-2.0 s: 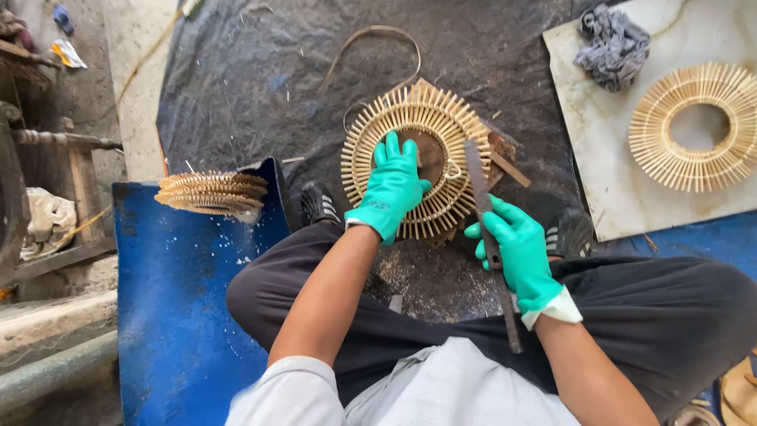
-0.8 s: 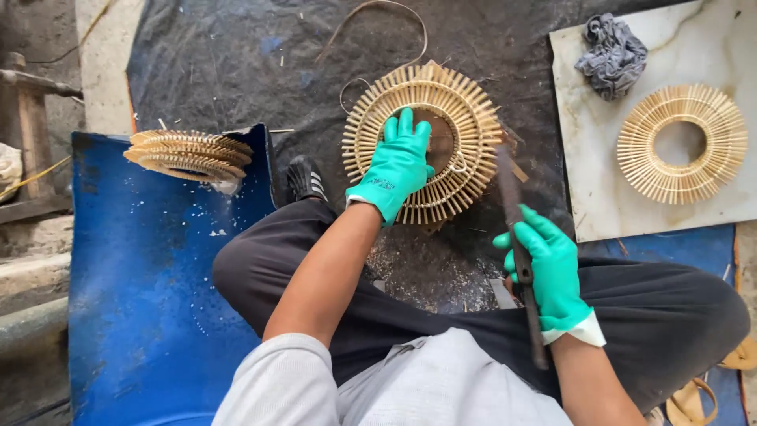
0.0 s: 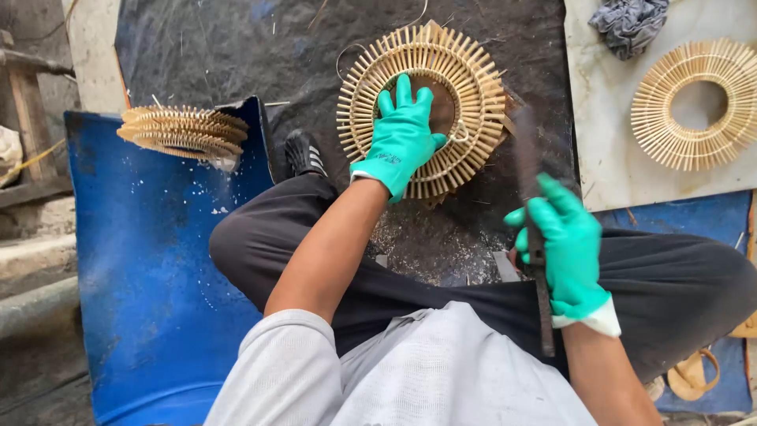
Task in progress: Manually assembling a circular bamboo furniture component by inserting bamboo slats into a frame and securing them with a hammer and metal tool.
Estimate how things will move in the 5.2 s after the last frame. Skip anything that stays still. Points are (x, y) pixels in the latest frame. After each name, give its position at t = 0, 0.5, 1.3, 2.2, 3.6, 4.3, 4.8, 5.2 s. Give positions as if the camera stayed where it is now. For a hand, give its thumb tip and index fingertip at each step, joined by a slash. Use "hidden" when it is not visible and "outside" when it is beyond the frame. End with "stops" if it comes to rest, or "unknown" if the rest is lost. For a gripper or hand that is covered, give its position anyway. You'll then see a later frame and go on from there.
round spoked bamboo frame: (421, 111) (426, 114) (425, 111) (426, 110) (420, 120) (416, 123) (416, 117) (414, 128)
long flat dark metal tool: (535, 234) (572, 238) (556, 238) (588, 225) (616, 194) (567, 213) (536, 212) (514, 225)
left hand: (438, 147)/(424, 94) (432, 155)/(431, 96) (429, 153)/(432, 98) (439, 143)/(435, 93) (429, 155)/(423, 92) stops
right hand: (528, 209)/(526, 187) (514, 195)/(509, 173) (492, 205)/(489, 183) (557, 189)/(574, 151) (573, 166)/(558, 162) (499, 180)/(494, 169) (527, 175)/(522, 151) (501, 182)/(491, 164)

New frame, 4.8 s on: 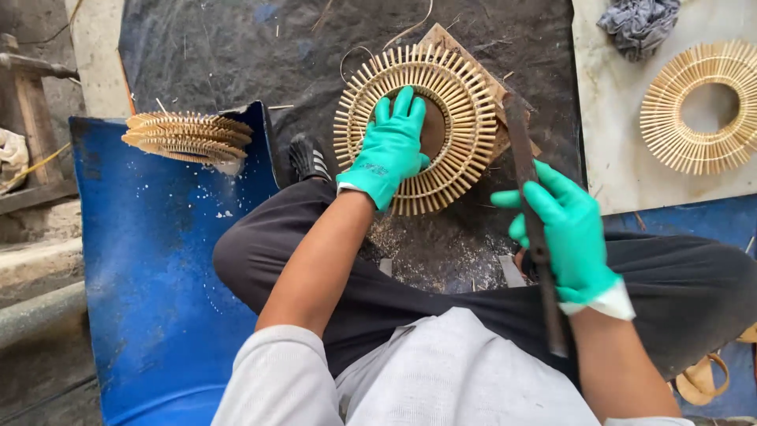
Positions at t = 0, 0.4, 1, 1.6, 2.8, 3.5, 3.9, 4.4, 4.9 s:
round spoked bamboo frame: (415, 129) (413, 140) (415, 129) (411, 134) (417, 132) (404, 146) (410, 149) (412, 146) (419, 141)
long flat dark metal tool: (535, 227) (511, 238) (502, 237) (510, 253) (560, 157) (462, 57) stops
left hand: (424, 166)/(418, 100) (423, 167)/(419, 106) (434, 161)/(410, 107) (436, 159)/(403, 111) (372, 136)/(361, 111) (371, 138)/(353, 127) (363, 149)/(358, 140) (373, 133)/(372, 126) (373, 138)/(369, 134)
right hand: (525, 191)/(521, 166) (500, 197)/(490, 177) (506, 211)/(502, 189) (508, 214)/(506, 193) (549, 143)/(547, 126) (480, 61)/(486, 74) (420, 117)/(446, 119) (414, 108)/(439, 115) (432, 83)/(443, 81)

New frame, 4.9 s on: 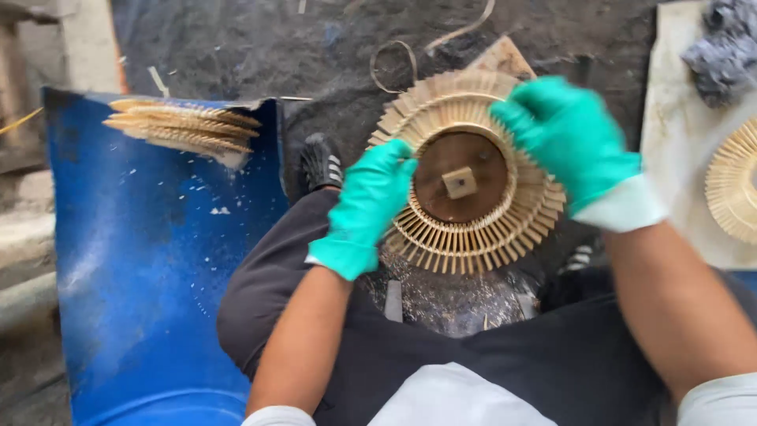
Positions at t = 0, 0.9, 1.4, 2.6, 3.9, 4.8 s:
round spoked bamboo frame: (467, 173) (460, 176) (464, 174) (469, 172) (491, 159) (501, 97)
left hand: (410, 156)/(405, 150) (444, 136)/(436, 122) (446, 133)/(439, 136) (444, 154)/(438, 122) (410, 158)/(412, 128) (386, 158)/(413, 124)
right hand: (500, 111)/(510, 107) (505, 120)/(523, 129) (464, 134)/(474, 136) (478, 125)/(507, 135) (643, 90)/(639, 113) (702, 104)/(645, 98)

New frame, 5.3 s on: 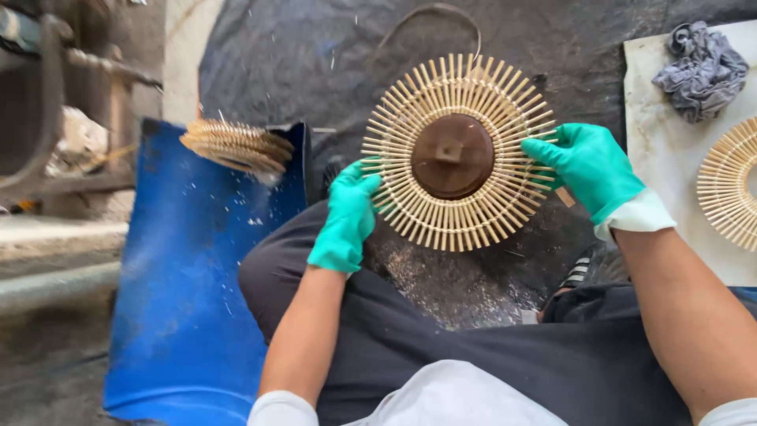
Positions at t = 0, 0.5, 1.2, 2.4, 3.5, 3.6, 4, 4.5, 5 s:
round spoked bamboo frame: (458, 153) (463, 157) (459, 172) (464, 172) (475, 201) (479, 207) (481, 179) (463, 177) (477, 174)
left hand: (379, 176)/(378, 159) (396, 178)/(371, 140) (452, 219)/(477, 154) (372, 153)/(384, 155) (471, 139)/(468, 139) (482, 136)/(479, 136) (475, 103)/(476, 95) (397, 131)/(395, 129) (443, 205)/(394, 147)
right hand: (529, 141)/(528, 146) (525, 145)/(528, 151) (536, 159)/(557, 167) (548, 145)/(543, 152) (504, 147)/(525, 156) (496, 150)/(518, 155) (504, 113)/(522, 122) (547, 105)/(569, 119) (531, 152)/(554, 174)

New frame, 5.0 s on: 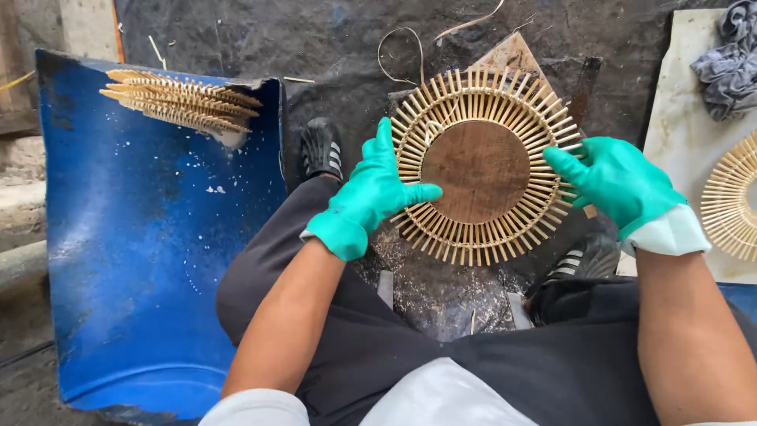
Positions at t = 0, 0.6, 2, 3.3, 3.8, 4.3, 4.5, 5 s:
round spoked bamboo frame: (480, 167) (475, 167) (487, 174) (499, 163) (504, 159) (498, 156) (492, 160) (492, 161)
left hand: (436, 197)/(379, 118) (467, 229)/(475, 127) (403, 131)/(404, 117) (421, 129)/(411, 101) (410, 142)/(397, 133) (423, 141)/(401, 117) (409, 151)/(382, 138) (403, 138)/(380, 136)
right hand: (548, 149)/(563, 171) (539, 149)/(562, 134) (618, 75)/(628, 95) (670, 105)/(670, 121) (684, 96)/(678, 113) (682, 96)/(682, 113) (684, 98)/(682, 113) (678, 104)/(681, 116)

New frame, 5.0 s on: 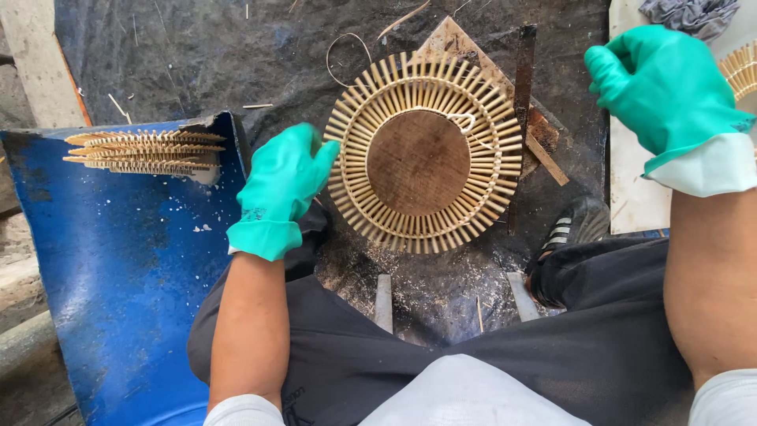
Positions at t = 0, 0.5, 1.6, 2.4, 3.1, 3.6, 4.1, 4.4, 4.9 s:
round spoked bamboo frame: (422, 154) (419, 176) (434, 170) (437, 150) (410, 192) stops
long flat dark metal tool: (520, 118) (520, 118) (520, 118) (520, 118) (520, 118) (556, 168) (601, 229) (531, 299) (564, 183)
flat wooden stick: (546, 160) (546, 160) (546, 160) hidden hidden hidden (546, 194) (445, 310) (471, 244)
left hand: (337, 147)/(317, 149) (412, 150)/(379, 89) (423, 172)/(384, 81) (419, 179)/(353, 92) (252, 206)/(214, 186) (257, 195)/(209, 173) (340, 207)/(311, 161) (413, 250)/(421, 238) (437, 238)/(422, 198)
right hand: (591, 58)/(602, 67) (475, 106)/(501, 113) (507, 114)/(533, 139) (499, 103)/(523, 116) (553, 127)/(561, 116) (521, 143)/(534, 110) (565, 212)/(553, 219) (490, 302)/(498, 289) (525, 241)/(520, 229)

